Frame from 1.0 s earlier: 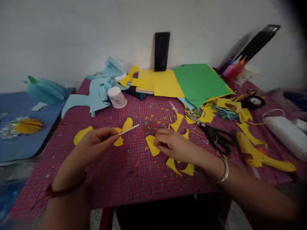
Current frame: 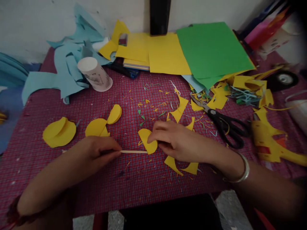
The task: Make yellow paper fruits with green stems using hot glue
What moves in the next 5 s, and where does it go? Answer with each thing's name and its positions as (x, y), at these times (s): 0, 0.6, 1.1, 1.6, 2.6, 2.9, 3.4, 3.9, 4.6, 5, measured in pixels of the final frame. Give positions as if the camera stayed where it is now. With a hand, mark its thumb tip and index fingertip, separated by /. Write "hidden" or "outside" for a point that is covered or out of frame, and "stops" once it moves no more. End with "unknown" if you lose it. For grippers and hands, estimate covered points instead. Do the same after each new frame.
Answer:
thin wooden stick: (124, 151) (124, 149) (123, 150) (123, 151) (119, 153) (125, 146) (82, 112) (99, 104) (130, 129) (124, 123)
folded yellow paper circle: (114, 114) (114, 114) (114, 114) (114, 114) (114, 114) (114, 114) (114, 114) (111, 108) (152, 133) (156, 133)
right hand: (161, 142)/(150, 145) (153, 147)/(151, 150) (150, 150)/(154, 151) (154, 157)/(153, 158) (169, 114)/(165, 114) (181, 104)/(189, 110) (163, 122)/(172, 132) (164, 121)/(162, 127) (154, 133)/(155, 133) (156, 131)/(164, 132)

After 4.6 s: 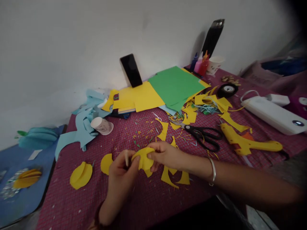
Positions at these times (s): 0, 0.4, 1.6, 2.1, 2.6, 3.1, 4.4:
thin wooden stick: (127, 160) (122, 157) hidden (111, 151) (136, 210) (126, 186) (131, 182)
yellow hot glue gun: (241, 142) (241, 142) (236, 140) (208, 141) (172, 141) (163, 148) (159, 148)
folded yellow paper circle: (143, 158) (146, 158) hidden (126, 160) hidden hidden hidden
right hand: (145, 158)/(145, 157) (144, 156)/(151, 156) (258, 150)/(236, 134) unknown

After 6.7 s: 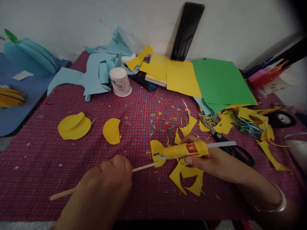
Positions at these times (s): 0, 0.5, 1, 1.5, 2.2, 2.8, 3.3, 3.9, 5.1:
thin wooden stick: (133, 170) (133, 170) (133, 170) (133, 171) (131, 172) (130, 172) (130, 171) (131, 158) hidden
yellow hot glue gun: (187, 150) (186, 145) (184, 143) (185, 142) (189, 142) (197, 149) (199, 151) (199, 155) (190, 153)
left hand: (110, 174)/(118, 175) (108, 175)/(117, 175) (110, 174)/(118, 175) (110, 174)/(117, 174) (107, 175)/(116, 173) (104, 177)/(115, 172) (106, 175)/(116, 175) (109, 160)/(117, 158) unknown
right hand: (184, 159)/(180, 153) (182, 153)/(179, 144) (178, 151)/(177, 141) (179, 149)/(179, 141) (183, 149)/(183, 142) (193, 157)/(190, 147) (196, 162)/(190, 150) (197, 165)/(190, 153) (186, 162)/(182, 150)

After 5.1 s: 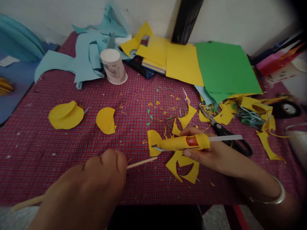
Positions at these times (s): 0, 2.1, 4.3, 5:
thin wooden stick: hidden (126, 143) (154, 159) (97, 117)
yellow hot glue gun: (187, 142) (189, 142) (267, 163) (267, 163)
folded yellow paper circle: hidden hidden (162, 201) (171, 149)
right hand: (182, 151)/(179, 140) (184, 151)/(178, 139) (285, 194)/(282, 182) (172, 137)/(172, 130)

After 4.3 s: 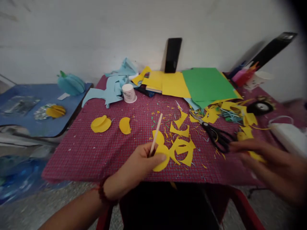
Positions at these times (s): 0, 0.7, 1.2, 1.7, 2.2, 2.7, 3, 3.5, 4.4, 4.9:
thin wooden stick: (155, 137) (126, 117) (143, 121) (143, 122) (144, 124) (144, 124) stops
folded yellow paper circle: (161, 158) (167, 136) (159, 134) (158, 136) stops
left hand: (170, 157)/(165, 156) (133, 114)/(138, 121) (146, 125)/(148, 133) (146, 125)/(149, 133) (146, 125)/(150, 133) (146, 125)/(150, 133) (146, 126)/(150, 133) (147, 126)/(151, 133) (148, 127)/(151, 134) (148, 128)/(151, 134)
right hand: (239, 154)/(232, 145) (167, 128)/(167, 125) (163, 131)/(160, 132) (159, 133)/(158, 135) stops

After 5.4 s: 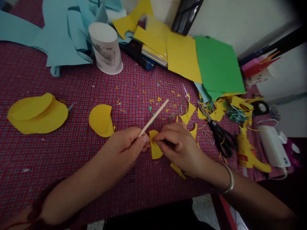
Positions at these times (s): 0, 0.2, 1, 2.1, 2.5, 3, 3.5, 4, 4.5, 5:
thin wooden stick: (143, 131) (142, 134) (143, 147) (152, 178) (152, 178) (152, 178) (60, 102) (95, 150) (129, 161) (60, 127)
stack of folded yellow paper semicircles: (156, 146) (157, 147) (155, 147) (156, 145) (155, 145) (154, 144) (105, 140) (136, 159) stops
left hand: (150, 136)/(150, 148) (149, 141)/(143, 156) (142, 155)/(139, 162) (129, 170)/(149, 158) (135, 169)/(151, 158) (130, 168)/(154, 157) (101, 129)/(94, 131) (126, 148)/(114, 150) (129, 165)/(121, 172) (83, 129)/(74, 146)
right hand: (158, 140)/(155, 145) (163, 144)/(156, 139) (160, 148)/(157, 152) (165, 145)/(157, 144) (162, 143)/(151, 141) (177, 127)/(169, 121) (173, 134)/(178, 141) (172, 141)/(167, 143) (152, 162)/(147, 164) (142, 169)/(143, 159)

